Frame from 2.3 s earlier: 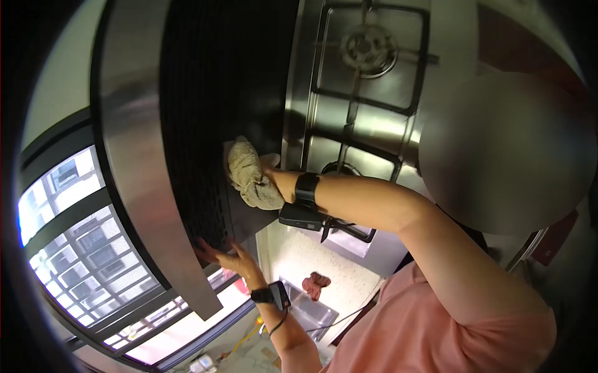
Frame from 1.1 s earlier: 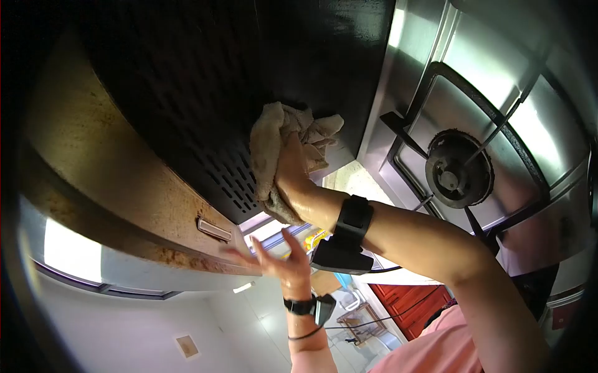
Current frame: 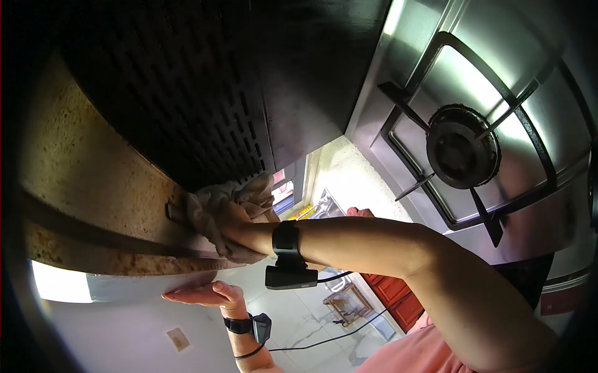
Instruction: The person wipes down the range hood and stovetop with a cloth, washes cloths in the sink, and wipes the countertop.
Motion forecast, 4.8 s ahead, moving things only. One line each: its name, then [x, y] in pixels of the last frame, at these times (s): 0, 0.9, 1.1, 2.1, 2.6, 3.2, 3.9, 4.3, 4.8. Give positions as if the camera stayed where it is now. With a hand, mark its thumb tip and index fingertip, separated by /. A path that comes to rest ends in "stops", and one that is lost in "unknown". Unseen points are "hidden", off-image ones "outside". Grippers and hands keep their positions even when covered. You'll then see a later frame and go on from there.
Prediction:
stained beige cleaning cloth: [224, 210] [211, 218] [216, 216] [220, 207] [230, 208] [233, 204] [216, 209] stops
left hand: [215, 283]/[165, 293] [217, 279]/[171, 295] [216, 279]/[170, 293] [214, 281]/[164, 294] [211, 280]/[161, 293] [212, 280]/[160, 291] [210, 282]/[160, 288] [211, 282]/[161, 288] [194, 283]/[161, 288]
right hand: [210, 221]/[212, 224] [208, 223]/[205, 225] [199, 219]/[199, 228] [208, 204]/[211, 210] [222, 212]/[217, 225] [220, 208]/[221, 217] [206, 212]/[210, 210] [203, 215]/[205, 208] [185, 203]/[182, 211]

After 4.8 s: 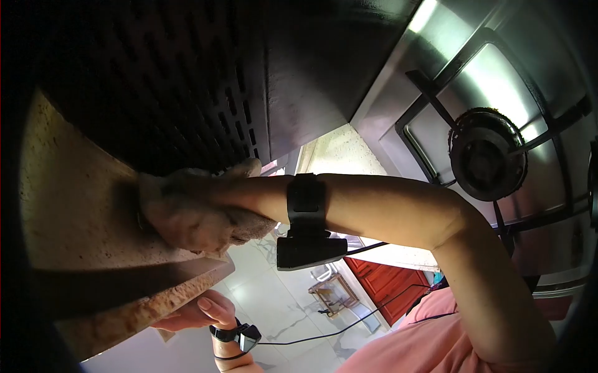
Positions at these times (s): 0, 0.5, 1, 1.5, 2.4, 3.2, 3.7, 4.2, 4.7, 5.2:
stained beige cleaning cloth: [198, 219] [190, 227] [229, 223] [217, 220] [193, 213] [215, 219] [244, 228] [205, 215] hidden hidden
left hand: [179, 309]/[142, 312] [201, 298]/[150, 312] [197, 301]/[142, 310] [197, 297]/[143, 315] [195, 295]/[136, 310] [200, 295]/[141, 315] [195, 294]/[140, 312] [215, 304]/[161, 317] unknown
right hand: [160, 211]/[158, 215] [164, 206]/[166, 210] [211, 218]/[209, 227] [202, 223]/[205, 213] [174, 217]/[180, 208] [207, 206]/[209, 224] [235, 220]/[235, 246] [171, 217]/[168, 225] unknown

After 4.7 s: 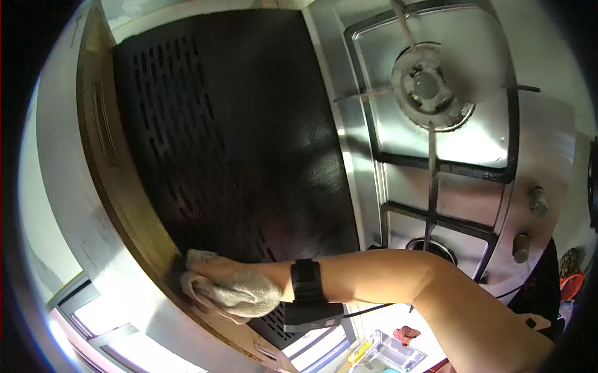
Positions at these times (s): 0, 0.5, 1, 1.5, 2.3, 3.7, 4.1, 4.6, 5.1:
stained beige cleaning cloth: [232, 290] [155, 140] [133, 78] [116, 111] [227, 272] [286, 348] [286, 349] [289, 349] [313, 340]
right hand: [200, 261]/[195, 278] [170, 98]/[134, 142] [137, 65]/[129, 98] [131, 136]/[126, 141] [230, 309]/[225, 301] [283, 344]/[276, 344] [287, 345]/[289, 351] [287, 347]/[289, 352] [294, 342]/[291, 349]

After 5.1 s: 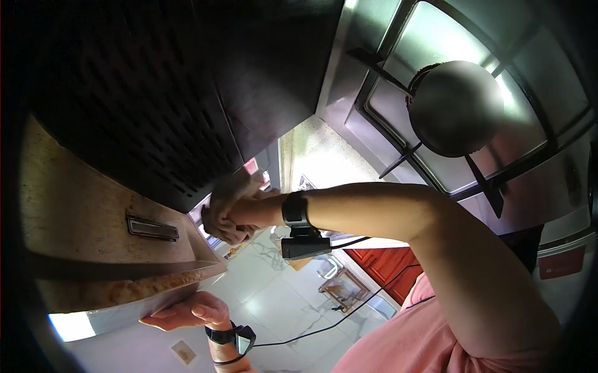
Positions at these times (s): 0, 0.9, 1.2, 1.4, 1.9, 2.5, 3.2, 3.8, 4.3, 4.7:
stained beige cleaning cloth: [229, 207] [218, 236] [214, 202] [184, 174] hidden hidden hidden [281, 65] hidden outside
left hand: [194, 305]/[136, 316] [193, 309]/[137, 313] [198, 303]/[145, 315] [194, 298]/[142, 305] [186, 319]/[132, 315] [186, 306]/[139, 308] [183, 312]/[137, 309] [196, 306]/[141, 311] [187, 280]/[135, 311] [180, 281]/[138, 311]
right hand: [199, 213]/[196, 226] [202, 247]/[205, 258] [200, 213]/[198, 222] [174, 175]/[175, 185] unknown

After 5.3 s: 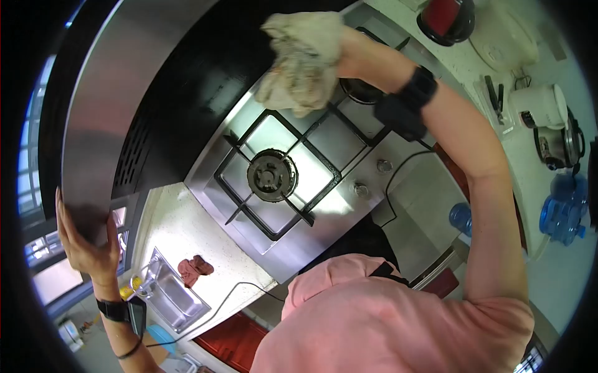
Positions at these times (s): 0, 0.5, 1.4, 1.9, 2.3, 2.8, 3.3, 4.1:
stained beige cleaning cloth: [301, 61] [385, 106] [321, 201] [323, 196] [246, 72] [134, 245] [196, 124] [233, 317]
left hand: [96, 212]/[59, 196] [94, 215]/[61, 201] [97, 224]/[61, 211] [99, 233]/[60, 218] [100, 236]/[62, 224] [118, 305]/[93, 303] [186, 318]/[161, 314] [265, 341]/[245, 340]
right hand: [293, 44]/[277, 42] [381, 89]/[367, 97] [326, 213]/[329, 210] [314, 194]/[306, 195] [222, 54]/[225, 60] [106, 206]/[104, 227] [175, 66]/[157, 88] [211, 307]/[215, 314]

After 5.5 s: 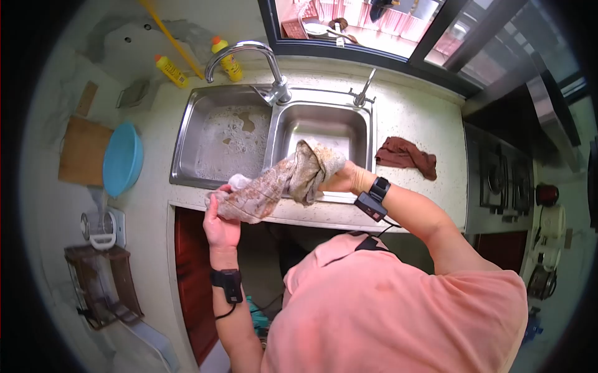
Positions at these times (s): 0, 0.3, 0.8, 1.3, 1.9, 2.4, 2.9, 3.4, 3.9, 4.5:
stained beige cleaning cloth: [278, 184] [240, 165] [205, 133] [226, 148] [380, 240] [470, 263] [524, 178] [543, 149] [553, 166] [559, 159]
left hand: [212, 196]/[226, 187] [176, 166]/[192, 159] [137, 135]/[151, 125] [210, 133]/[229, 121] [385, 212]/[393, 210] [483, 257]/[484, 249] [549, 170]/[559, 151] [567, 157]/[574, 140] [564, 145]/[564, 123] [564, 135]/[565, 119]
right hand: [315, 153]/[300, 159] [275, 155]/[268, 146] [232, 141]/[224, 135] [237, 154]/[244, 147] [417, 230]/[426, 215] [481, 265]/[473, 250] [533, 177]/[527, 168] [545, 142]/[549, 143] [553, 170]/[551, 162] [564, 163]/[557, 154]

